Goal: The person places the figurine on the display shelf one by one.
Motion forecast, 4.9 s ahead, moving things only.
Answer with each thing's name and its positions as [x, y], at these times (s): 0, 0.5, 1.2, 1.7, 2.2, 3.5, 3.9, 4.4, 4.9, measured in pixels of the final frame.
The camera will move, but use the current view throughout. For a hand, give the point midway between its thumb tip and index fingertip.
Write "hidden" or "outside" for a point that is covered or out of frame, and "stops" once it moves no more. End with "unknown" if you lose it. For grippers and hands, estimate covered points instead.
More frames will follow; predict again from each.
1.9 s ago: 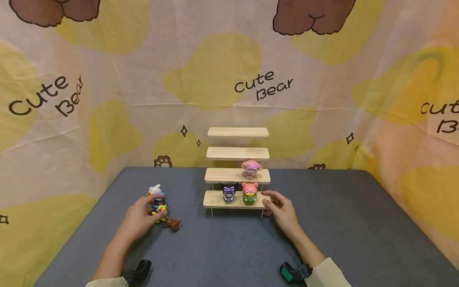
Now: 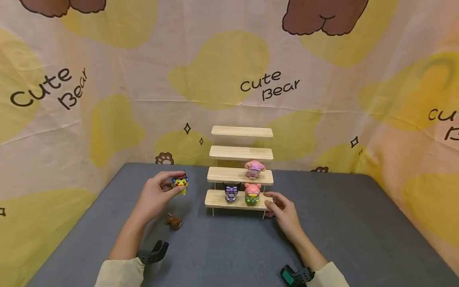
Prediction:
yellow figurine with blue-black hood: [180, 184] [203, 166] [220, 160] [223, 164] [227, 167] stops
left hand: [181, 181] [203, 162] [222, 158] [224, 162] [228, 166] [228, 170] [228, 171] [224, 168] [213, 166]

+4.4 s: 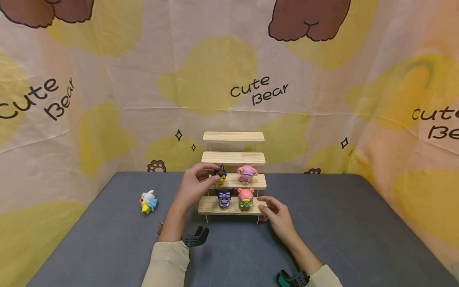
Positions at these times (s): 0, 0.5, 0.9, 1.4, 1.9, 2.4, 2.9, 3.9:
small brown animal figurine: [160, 229] [160, 229] [160, 229] [160, 229] [160, 229] [160, 229] [164, 231] [169, 224]
left hand: [216, 173] [205, 171] [191, 176] [178, 190] [171, 210] [166, 221] [171, 231] [175, 221]

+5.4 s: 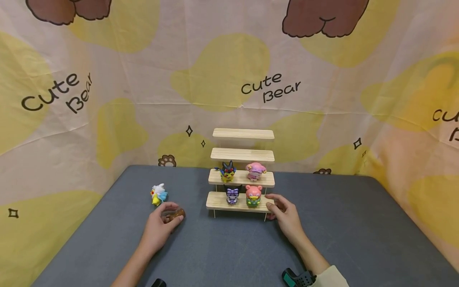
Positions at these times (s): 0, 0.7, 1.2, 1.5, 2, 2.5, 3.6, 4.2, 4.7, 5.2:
small brown animal figurine: [175, 215] [178, 218] [180, 219] [180, 218] [181, 218] [182, 217] [182, 218] [187, 207] [198, 185] [219, 167]
left hand: [178, 213] [180, 218] [181, 217] [185, 217] [186, 216] [185, 217] [186, 217] [190, 207] [203, 187] [223, 168]

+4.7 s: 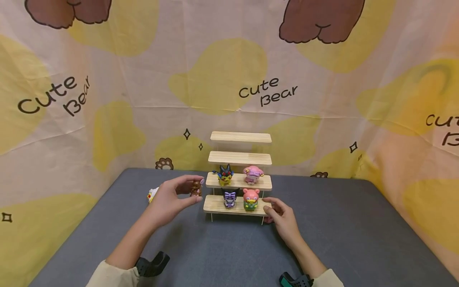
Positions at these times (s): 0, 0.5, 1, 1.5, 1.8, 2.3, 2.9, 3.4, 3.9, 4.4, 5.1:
small brown animal figurine: [196, 188] [216, 169] [231, 156] [246, 148] [251, 148] [254, 150] stops
left hand: [200, 190] [220, 171] [236, 156] [249, 153] [253, 153] [255, 154] [255, 154] [255, 153] [249, 149] [214, 156] [178, 178]

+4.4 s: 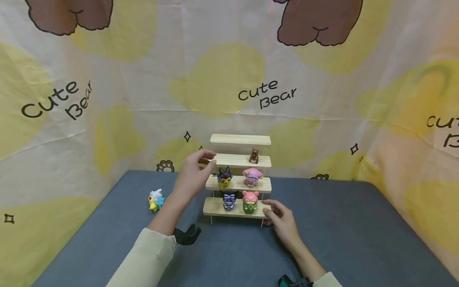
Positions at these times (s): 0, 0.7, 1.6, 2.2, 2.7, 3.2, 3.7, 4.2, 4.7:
yellow figurine with white-blue hood: [156, 200] [156, 200] [156, 200] [156, 199] [159, 199] [162, 201] [163, 203] [163, 204] [165, 199]
left hand: [213, 158] [178, 180] [149, 189] [146, 194] [153, 195] [161, 197] [163, 198] stops

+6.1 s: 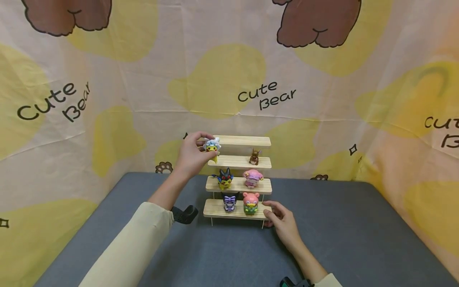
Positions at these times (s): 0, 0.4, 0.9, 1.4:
yellow figurine with white-blue hood: [212, 148] [222, 144] [228, 148] [228, 154]
left hand: [213, 147] [223, 143] [228, 147] [228, 152]

